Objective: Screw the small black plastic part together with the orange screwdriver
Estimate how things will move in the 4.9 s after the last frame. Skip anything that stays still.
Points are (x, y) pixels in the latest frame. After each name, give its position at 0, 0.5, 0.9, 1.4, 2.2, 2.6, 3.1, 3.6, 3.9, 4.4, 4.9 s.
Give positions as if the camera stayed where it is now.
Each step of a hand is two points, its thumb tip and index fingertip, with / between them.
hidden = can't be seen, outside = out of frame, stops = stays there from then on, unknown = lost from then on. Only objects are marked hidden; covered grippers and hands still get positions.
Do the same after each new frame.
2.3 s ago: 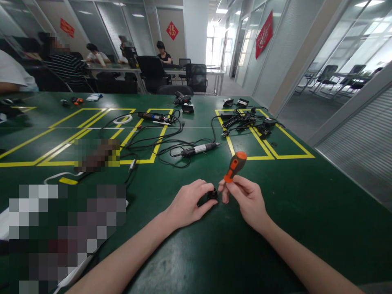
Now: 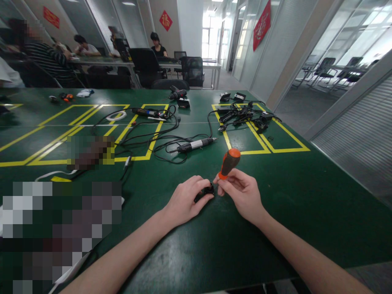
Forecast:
left hand: (211, 196)/(212, 188) (211, 195)/(211, 191) (211, 196)/(212, 190) (211, 196)/(210, 189) (211, 196)/(212, 189) (211, 196)/(210, 188) (210, 196)/(209, 181) (209, 196)/(212, 185) (209, 196)/(214, 186) (210, 196)/(215, 191) (210, 196)/(217, 188)

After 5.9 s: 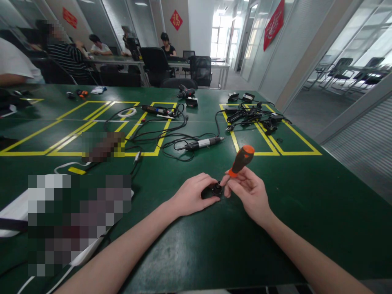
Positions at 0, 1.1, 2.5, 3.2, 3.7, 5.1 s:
right hand: (227, 180)/(227, 176) (228, 179)/(227, 183) (227, 180)/(225, 186) (224, 183)/(223, 179) (225, 182)/(223, 178) (223, 184)/(225, 183)

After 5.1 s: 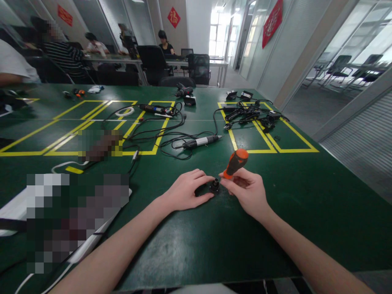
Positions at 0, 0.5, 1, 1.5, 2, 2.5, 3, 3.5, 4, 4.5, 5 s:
right hand: (219, 181)/(221, 180) (219, 181)/(220, 180) (220, 180)/(221, 181) (220, 181)/(221, 179) (222, 179)/(221, 180) (220, 183)/(220, 177) (220, 180)/(217, 173) (221, 179)/(221, 179) (221, 179)/(216, 178) (219, 181)/(219, 183) (222, 180)/(220, 183)

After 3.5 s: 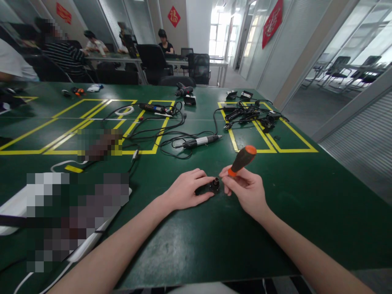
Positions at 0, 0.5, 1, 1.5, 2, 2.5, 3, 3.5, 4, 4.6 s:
orange and black screwdriver: (237, 165) (233, 164) (225, 168) (232, 164) (236, 155) (235, 157) (236, 161) (243, 163) (245, 168) (246, 164)
right hand: (222, 178)/(221, 178) (221, 178)/(216, 177) (219, 180)/(219, 182) (222, 179)/(220, 182) (225, 171)/(222, 171) (222, 175)/(219, 174) (224, 179)/(228, 172) (230, 178)/(228, 176) (229, 180)/(227, 178) (230, 176)/(229, 179)

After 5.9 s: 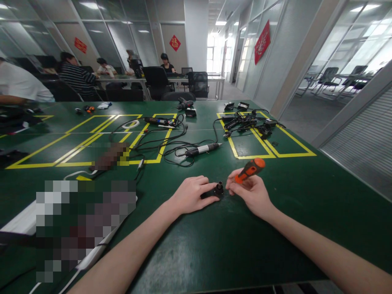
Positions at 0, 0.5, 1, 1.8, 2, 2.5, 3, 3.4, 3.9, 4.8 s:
orange and black screwdriver: (244, 173) (241, 171) (244, 169) (244, 173) (242, 166) stops
left hand: (219, 199)/(217, 189) (219, 199)/(217, 189) (219, 199)/(217, 189) (219, 199)/(217, 189) (217, 207)/(216, 191) (215, 202)/(217, 191) (218, 199)/(217, 191) stops
right hand: (228, 185)/(230, 181) (229, 184)/(228, 183) (229, 181)/(230, 184) (229, 183)/(229, 183) (232, 179)/(227, 182) stops

